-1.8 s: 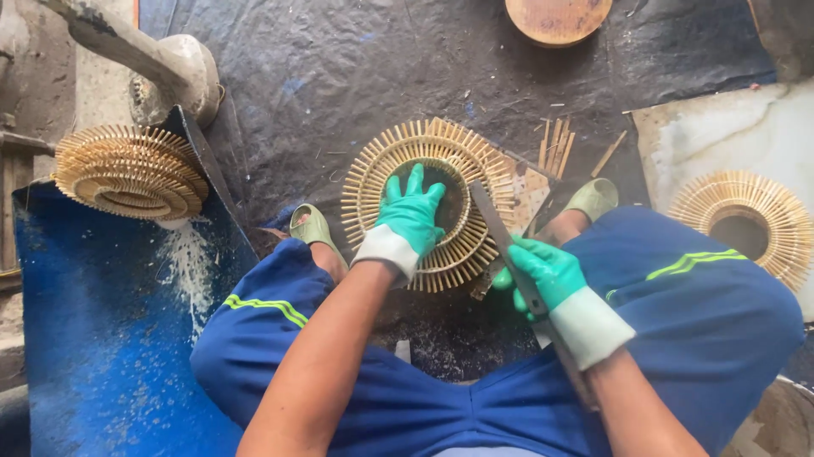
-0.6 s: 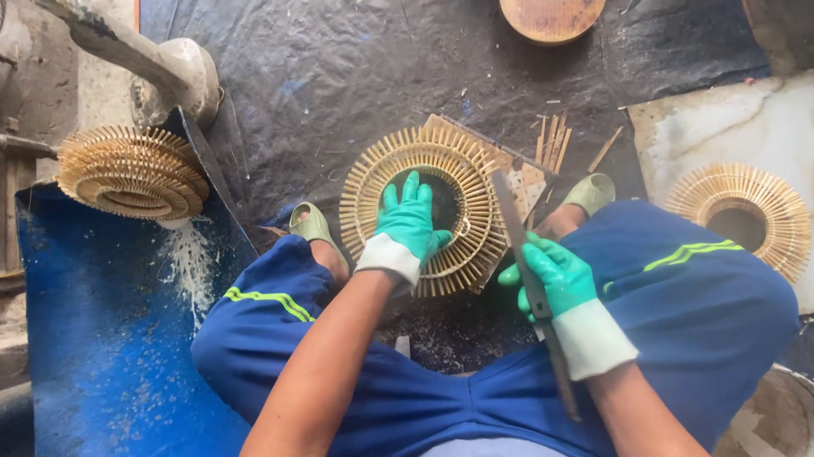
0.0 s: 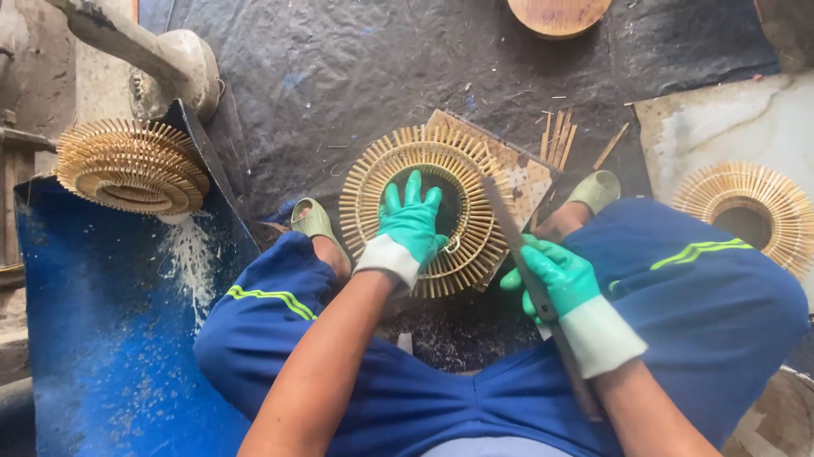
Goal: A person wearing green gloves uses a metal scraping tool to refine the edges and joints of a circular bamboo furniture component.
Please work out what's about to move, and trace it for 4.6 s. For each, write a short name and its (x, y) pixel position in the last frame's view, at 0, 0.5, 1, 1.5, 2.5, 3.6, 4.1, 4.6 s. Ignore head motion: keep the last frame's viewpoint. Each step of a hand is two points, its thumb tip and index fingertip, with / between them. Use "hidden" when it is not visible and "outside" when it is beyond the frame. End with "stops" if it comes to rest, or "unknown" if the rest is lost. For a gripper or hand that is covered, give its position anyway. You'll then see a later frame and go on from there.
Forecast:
long dark metal scraping blade: (541, 298) (532, 295) (567, 334) (646, 305) (609, 304) (552, 307) (552, 305) (553, 314)
left hand: (446, 241)/(437, 186) (437, 246)/(442, 195) (438, 245)/(441, 194) (439, 246)/(414, 191) (435, 239)/(439, 198) (443, 245)/(440, 192) (443, 243)/(446, 198) (445, 241)/(444, 200)
right hand: (527, 251)/(515, 241) (525, 249)/(515, 239) (554, 286)/(544, 267) (538, 253)/(523, 226) (520, 272)/(508, 250) (544, 268)/(528, 255) (543, 268)/(528, 249) (540, 271)/(523, 257)

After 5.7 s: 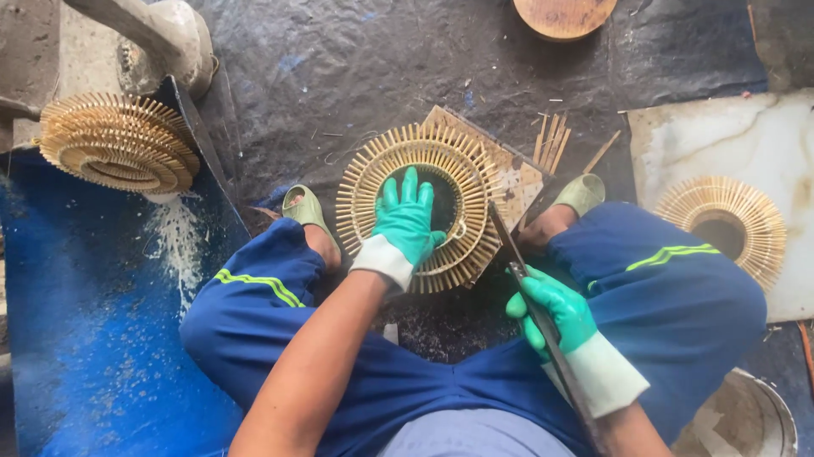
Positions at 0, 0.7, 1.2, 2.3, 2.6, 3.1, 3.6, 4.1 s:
long dark metal scraping blade: (547, 330) (526, 313) (552, 323) (530, 343) (540, 341) (663, 269) (607, 293) (600, 294)
left hand: (445, 240)/(425, 184) (442, 243)/(437, 191) (439, 243)/(436, 191) (445, 234)/(433, 185) (446, 235)/(434, 186) (423, 227)/(410, 186) (426, 249)/(421, 191) (423, 236)/(440, 196)
right hand: (538, 283)/(523, 267) (510, 267)/(496, 252) (540, 275)/(519, 259) (528, 299)/(508, 287) (537, 299)/(513, 289) (623, 254)/(603, 223) (526, 277)/(521, 257) (527, 275)/(523, 255)

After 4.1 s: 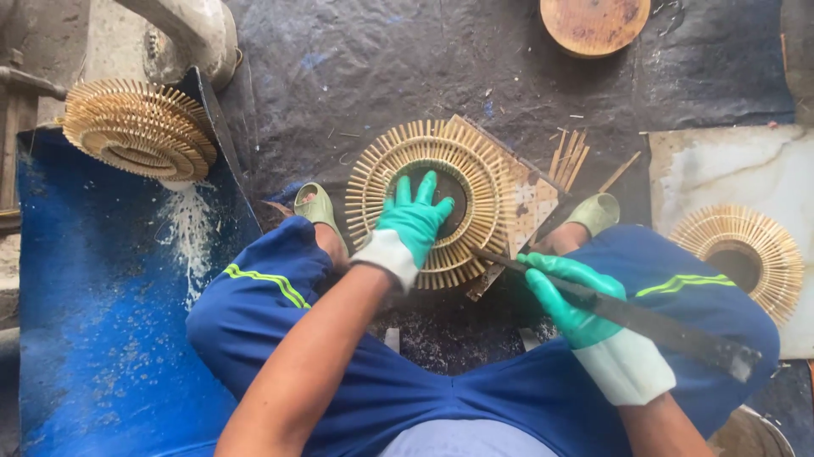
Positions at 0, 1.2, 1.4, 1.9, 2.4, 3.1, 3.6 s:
long dark metal scraping blade: (613, 308) (619, 313) (631, 313) (621, 310) (620, 314) (618, 298) (620, 307)
left hand: (433, 236)/(452, 197) (441, 234)/(450, 188) (439, 243)/(442, 189) (427, 225)/(436, 180) (432, 229)/(441, 184) (432, 238)/(429, 184) (445, 239)/(449, 192)

